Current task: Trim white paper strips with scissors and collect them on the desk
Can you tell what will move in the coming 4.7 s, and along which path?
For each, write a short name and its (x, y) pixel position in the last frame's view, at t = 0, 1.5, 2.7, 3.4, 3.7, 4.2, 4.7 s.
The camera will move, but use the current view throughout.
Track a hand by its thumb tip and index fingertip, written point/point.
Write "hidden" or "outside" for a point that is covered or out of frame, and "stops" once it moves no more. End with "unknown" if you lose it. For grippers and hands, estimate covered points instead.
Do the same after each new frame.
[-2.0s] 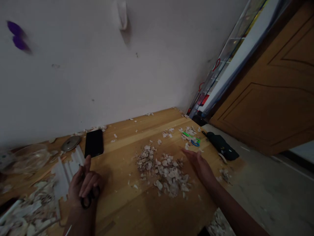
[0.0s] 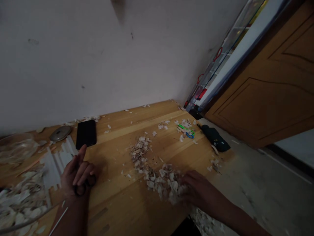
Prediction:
black-handled scissors: (84, 183) (99, 177) (93, 164) (92, 170) (90, 172) (97, 172) (102, 155)
small white paper piece: hidden (115, 156) (109, 152) (105, 151) (102, 152) (81, 153) (77, 154)
pile of white paper scraps: (158, 176) (148, 173) stops
left hand: (79, 160)/(85, 148) (104, 154)/(109, 153) (106, 155)/(107, 152) (103, 153)/(104, 154) (101, 154)/(100, 154) (84, 152)/(81, 158) (82, 155)/(80, 155)
right hand: (181, 193)/(180, 187) (118, 155)/(118, 153) (109, 153)/(102, 150) (110, 152)/(99, 144) (108, 150)/(100, 143) (103, 177)/(101, 175) (105, 162)/(104, 155)

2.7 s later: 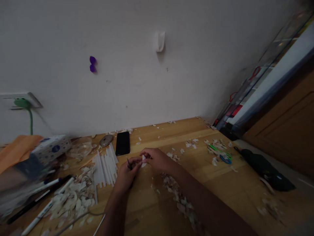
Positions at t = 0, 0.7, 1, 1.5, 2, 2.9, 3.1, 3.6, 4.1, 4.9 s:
black-handled scissors: (131, 168) (131, 174) (129, 175) (132, 177) (136, 163) (134, 167) stops
small white paper piece: (144, 161) (141, 159) (139, 159) (124, 157) (120, 157) (124, 156) (125, 155) (123, 156) (123, 155) (125, 156)
left hand: (141, 162)/(141, 161) (140, 161)/(140, 161) (139, 161)/(136, 161) (126, 157)/(123, 161) (124, 159)/(121, 159) (128, 156)/(127, 158) (129, 156)/(128, 157) (128, 156)/(125, 156) (127, 155)/(124, 157) (130, 156)/(128, 157)
right hand: (144, 161)/(139, 158) (145, 160)/(137, 151) (144, 158)/(138, 151) (137, 183)/(135, 181) (138, 169)/(137, 163) (134, 174)/(135, 170) (136, 173)/(136, 170) (134, 174)/(136, 171) (137, 173)/(136, 170) (137, 172)/(137, 169)

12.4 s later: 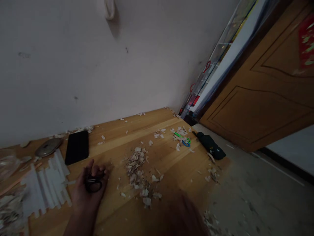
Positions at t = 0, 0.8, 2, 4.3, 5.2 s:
pile of white paper scraps: (140, 174) (135, 166) (134, 168) (134, 168) (139, 164)

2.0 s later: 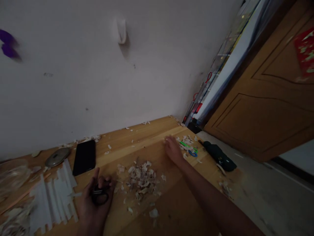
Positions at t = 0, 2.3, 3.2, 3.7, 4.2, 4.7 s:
black-handled scissors: (99, 194) (100, 195) (98, 198) (99, 200) (97, 201) (100, 200)
pile of white paper scraps: (142, 180) (142, 180) (146, 175) (138, 183) (144, 187) (135, 184)
left hand: (98, 178)/(98, 170) (99, 177)/(100, 170) (99, 179)/(99, 172) (98, 179)/(100, 175) (96, 181)/(96, 177) (98, 180)/(99, 176)

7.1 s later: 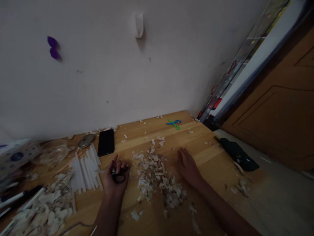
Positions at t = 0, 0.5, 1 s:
right hand: (176, 157)/(177, 148) (144, 142)/(140, 140) (103, 145)/(106, 140)

